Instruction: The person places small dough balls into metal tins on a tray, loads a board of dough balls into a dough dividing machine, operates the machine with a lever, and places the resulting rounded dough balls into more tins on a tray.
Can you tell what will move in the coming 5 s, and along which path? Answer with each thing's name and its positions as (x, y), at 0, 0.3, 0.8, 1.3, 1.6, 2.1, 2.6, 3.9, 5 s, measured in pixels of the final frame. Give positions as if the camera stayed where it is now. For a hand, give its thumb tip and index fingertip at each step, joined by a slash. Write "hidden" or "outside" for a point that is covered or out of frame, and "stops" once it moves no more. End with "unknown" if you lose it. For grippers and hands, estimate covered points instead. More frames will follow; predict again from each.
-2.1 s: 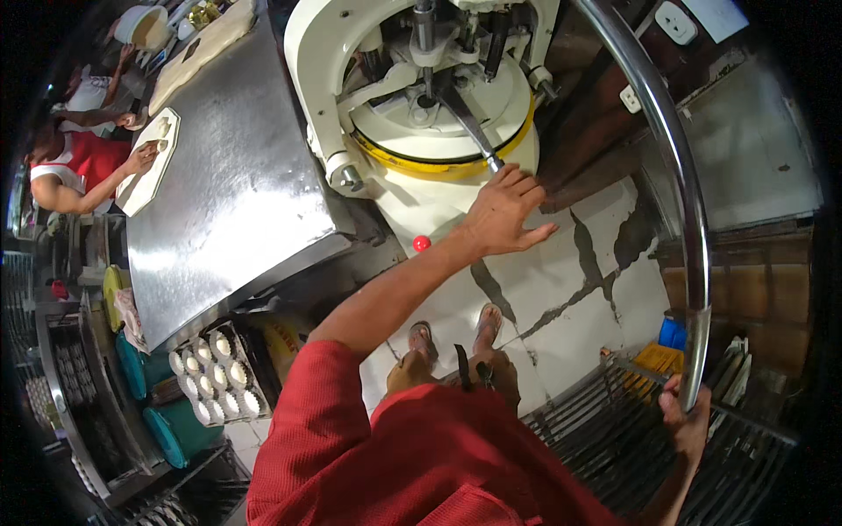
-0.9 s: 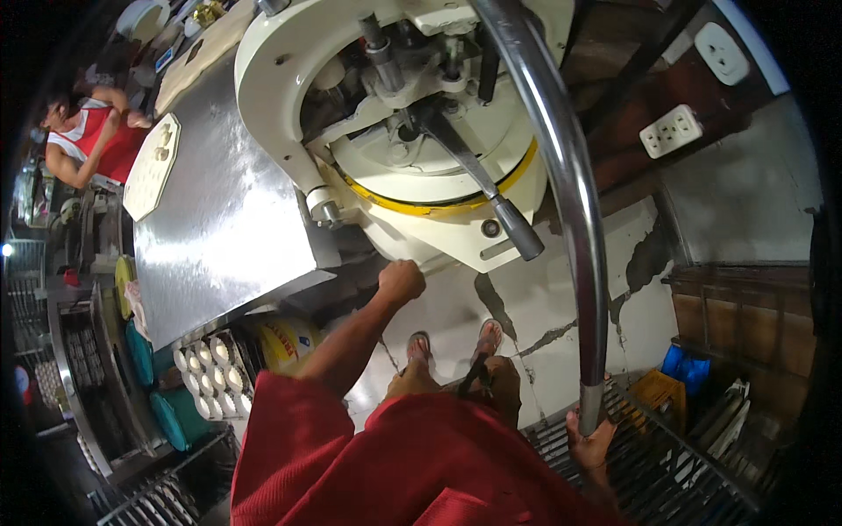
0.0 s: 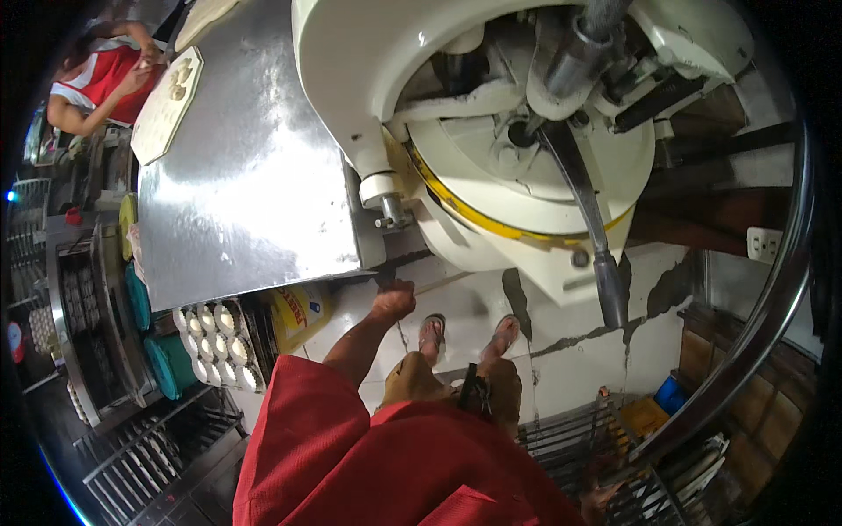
long curved chrome lever: (783, 296) (776, 325) (769, 356) (761, 362) (761, 370) (756, 374) (752, 380) (764, 367) (787, 323)
right hand: (627, 470)/(619, 455) (595, 465)/(599, 453) (601, 466)/(608, 450) (607, 467)/(606, 449) (599, 465)/(610, 449) (600, 460)/(611, 446) (600, 459)/(603, 448) (594, 467)/(608, 452) (607, 465)/(620, 445)

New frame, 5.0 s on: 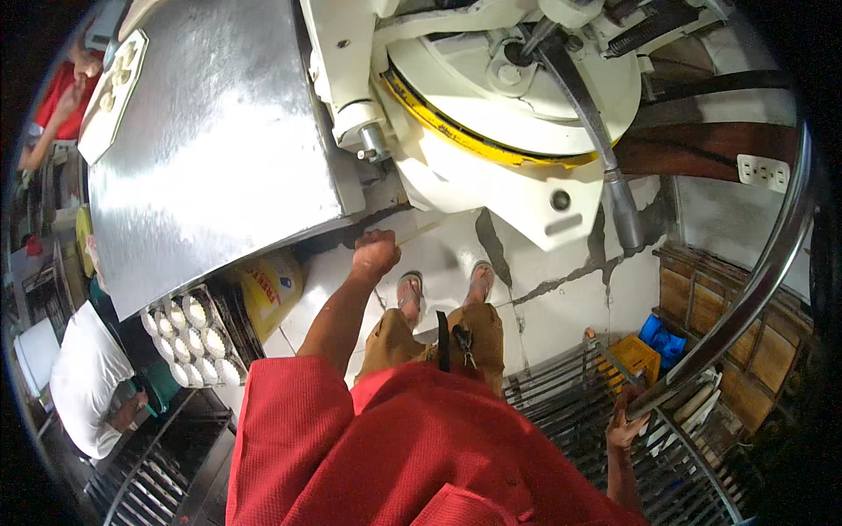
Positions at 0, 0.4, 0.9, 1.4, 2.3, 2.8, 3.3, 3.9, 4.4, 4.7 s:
long curved chrome lever: (781, 256) (781, 224) (775, 192) (737, 162) hidden hidden hidden hidden hidden hidden
lever with red ball knob: (378, 245) (375, 246) (376, 248) (374, 252) (449, 240) (449, 240) (449, 240) (449, 240) hidden hidden
white octagonal dough board: (526, 158) (526, 158) (526, 158) (526, 158) (526, 158) (526, 158) (526, 158) (518, 161) (525, 285) (442, 315)
small dough ball: hidden hidden hidden hidden hidden hidden hidden hidden (448, 278) (358, 340)
small dough ball: hidden hidden hidden hidden hidden hidden hidden hidden (497, 369) (431, 410)
small dough ball: hidden hidden hidden hidden hidden hidden hidden hidden (446, 318) (371, 374)
small dough ball: hidden hidden hidden hidden hidden hidden hidden hidden (467, 349) (401, 394)
small dough ball: hidden hidden hidden hidden hidden hidden hidden hidden (461, 230) (366, 288)
left hand: (394, 250)/(386, 244) (393, 249)/(385, 243) (401, 251)/(388, 244) (408, 251)/(388, 241) (262, 219)/(252, 218) (260, 197)/(249, 196) (265, 200)/(253, 198) (420, 241)/(435, 244) (410, 296)/(433, 287) (310, 373)/(341, 355)
right hand: (626, 405)/(634, 384) (618, 398)/(631, 386) (632, 394)/(625, 393) (612, 398)/(616, 394) unknown

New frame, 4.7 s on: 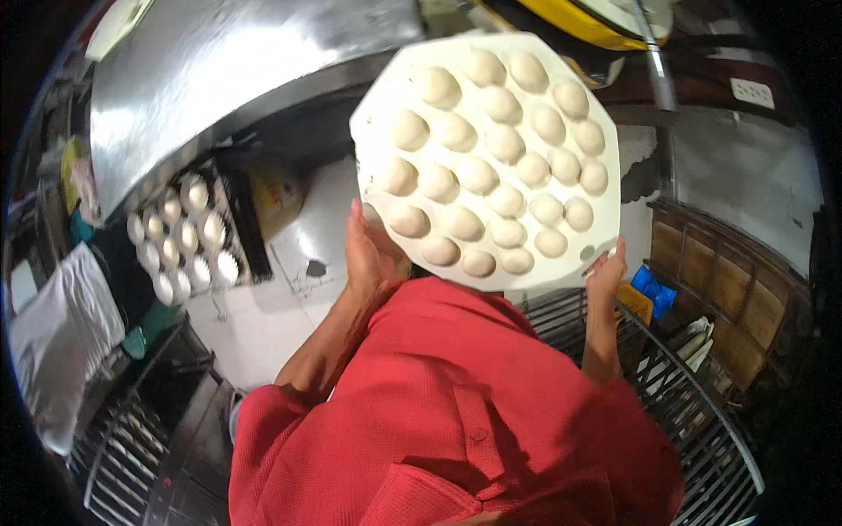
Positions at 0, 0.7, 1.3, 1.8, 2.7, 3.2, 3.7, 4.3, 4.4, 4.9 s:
white octagonal dough board: (487, 160) (213, 79) (154, 87) stops
small dough ball: (400, 175) (131, 166) (116, 162) (112, 181) (187, 294) (185, 304) (183, 311) (183, 298) stops
small dough ball: (478, 262) (210, 133) (158, 93) (175, 91) (118, 137) (138, 235) (162, 293) (172, 298) stops
small dough ball: (409, 221) (153, 172) (129, 155) (129, 155) (190, 275) (228, 289) (232, 282) stops
small dough ball: (439, 250) (185, 160) (146, 130) (146, 130) (127, 149) (207, 293) (209, 285) stops
small dough ball: (409, 129) (134, 129) (123, 148) stops
small dough ball: hidden hidden hidden hidden hidden hidden hidden hidden (97, 157) (103, 120)
left hand: (351, 193)/(385, 181) (161, 196)/(173, 171) (123, 166)/(119, 178) (113, 170)/(112, 180) (181, 284)/(180, 284) (215, 308)/(210, 310) (182, 310)/(179, 307) (174, 315)/(167, 321) (166, 309)/(161, 313) (106, 169)/(105, 173)
right hand: (618, 234)/(606, 234) (333, 25)/(337, 36) (160, 56)/(156, 54) (176, 94)/(164, 88) (116, 171)/(117, 158) (192, 307)/(189, 303) (155, 321)/(152, 317) (101, 227)/(95, 231) (92, 165)/(90, 158) (99, 134)/(99, 116)

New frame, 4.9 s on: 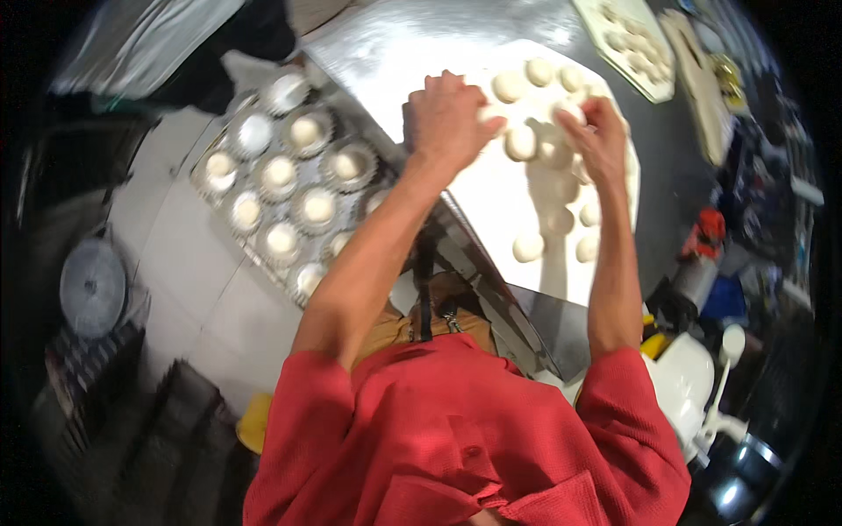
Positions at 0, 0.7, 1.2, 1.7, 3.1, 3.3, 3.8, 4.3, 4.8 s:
metal baking tray of fluted tins: (297, 188) (297, 188) (297, 188) (314, 192) (226, 278) (177, 293) (87, 243) (67, 197) (65, 173)
small dough ball: (246, 210) (246, 210) (246, 210) (246, 210) (169, 314) (135, 327) (66, 271) (50, 220) hidden
small dough ball: (220, 166) (220, 166) (220, 166) (220, 166) (149, 252) (116, 273) (58, 236) (49, 194) hidden
small dough ball: (311, 280) (311, 280) (311, 280) (311, 280) (244, 383) (200, 387) (100, 313) (68, 251) (60, 224)
small dough ball: (280, 241) (280, 241) (280, 241) (280, 241) (213, 335) (171, 343) (86, 280) (63, 227) (58, 202)
small dough ball: (491, 120) (255, 138) (261, 135) (258, 137) (162, 241) (118, 268) (51, 230) (43, 186) hidden
small dough ball: (568, 116) (275, 100) (283, 95) (283, 95) (169, 202) (119, 229) (55, 192) (50, 155) hidden
left hand: (500, 125)/(483, 106) (250, 142)/(240, 130) (247, 143)/(237, 132) (246, 143)/(238, 133) (199, 390)/(201, 380) (162, 394)/(164, 386) (77, 323)/(82, 317) (50, 260)/(55, 255) (50, 247)/(55, 238)
right hand: (557, 114)/(579, 117) (270, 104)/(269, 92) (308, 165)/(305, 148) (386, 232)/(412, 207) (305, 316)/(304, 321) (227, 321)/(231, 327) (97, 232)/(105, 239) (72, 177)/(76, 184) (66, 158)/(68, 166)

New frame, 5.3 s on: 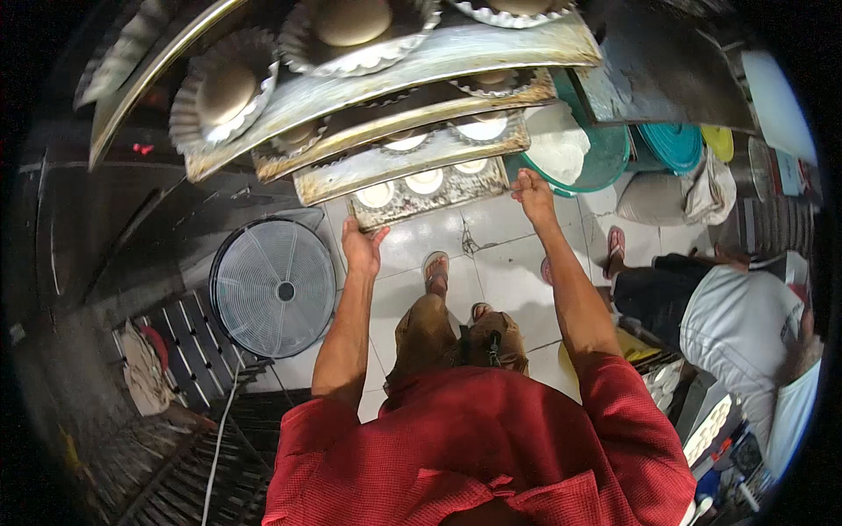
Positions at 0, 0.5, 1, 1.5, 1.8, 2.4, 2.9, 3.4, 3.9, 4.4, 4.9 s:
metal baking tray of fluted tins: (424, 178) (419, 157) hidden hidden hidden hidden hidden hidden hidden hidden hidden
small dough ball: hidden hidden (681, 450) (681, 450) (681, 450) (681, 450) (676, 453) (674, 453) (676, 456) (679, 459) (655, 446)
small dough ball: hidden hidden hidden hidden (689, 450) (689, 450) (686, 452) (682, 454) (694, 445) (694, 458) (672, 441)
small dough ball: hidden hidden hidden hidden hidden hidden hidden (692, 455) (690, 450) (683, 463) (615, 446)
small dough ball: hidden hidden hidden hidden hidden hidden hidden (697, 451) (695, 449) (695, 458) (632, 437)
left hand: (351, 216)/(362, 208) (346, 170)/(360, 165) (524, 404)/(522, 393) (621, 468)/(623, 462) (670, 476)/(675, 470) (674, 470)/(685, 462) (691, 456)/(700, 450) (681, 464)/(685, 458) (692, 454)/(693, 444) (682, 468)/(683, 463) (621, 453)/(620, 447)
right hand: (523, 172)/(518, 176) (536, 335)/(536, 326) (540, 467)/(538, 463) (587, 496)/(585, 492) (646, 493)/(649, 491) (686, 463)/(695, 458) (691, 456)/(699, 450) (688, 461)/(689, 460) (699, 452)/(700, 448) (694, 462)/(698, 457) (638, 445)/(640, 439)

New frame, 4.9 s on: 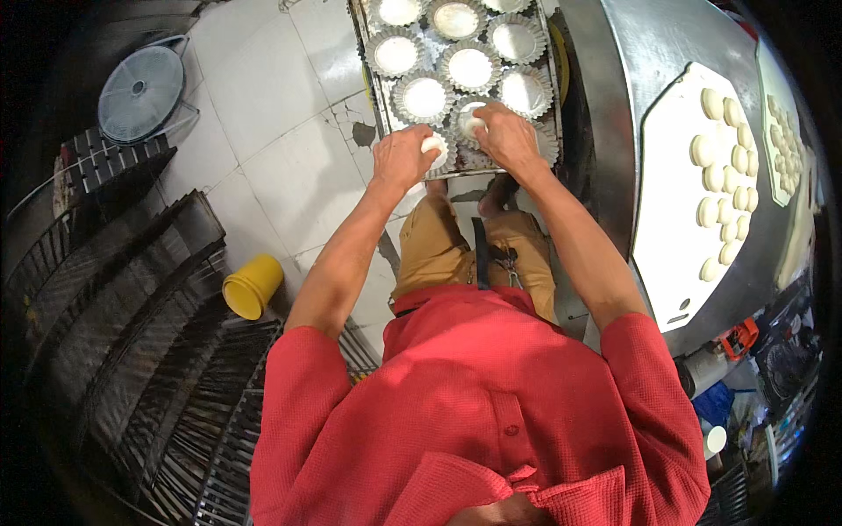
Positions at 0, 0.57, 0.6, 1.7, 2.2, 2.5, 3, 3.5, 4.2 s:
small dough ball: (557, 151) (427, 93) (428, 95) (419, 98) stops
small dough ball: (622, 159) (459, 66) (460, 65) (470, 79) stops
small dough ball: (703, 150) (703, 150) (703, 150) (706, 149) (594, 92) (487, 67) (422, 23) (376, 1) (390, 1)
small dough ball: (708, 212) (708, 212) (708, 212) (729, 221) (697, 175) (663, 137) (541, 40) outside outside
small dough ball: (713, 178) (713, 178) (713, 178) (713, 178) (729, 188) (515, 63) (393, 42) (388, 46) (388, 46)
small dough ball: hidden hidden hidden (743, 184) (746, 199) (629, 114) (445, 26) (457, 43) (457, 43)
left hand: (438, 154)/(427, 136) (417, 94)/(424, 78) (418, 95)/(425, 80) (729, 166)/(724, 150) (728, 209)/(738, 198) (530, 72)/(513, 46) (389, 38)/(383, 21) (372, 7)/outside (398, 5)/outside
right hand: (478, 128)/(479, 111) (459, 75)/(457, 60) (457, 77)/(454, 60) (739, 216)/(736, 208) (737, 186)/(743, 194) (643, 116)/(658, 109) (439, 10)/outside outside outside

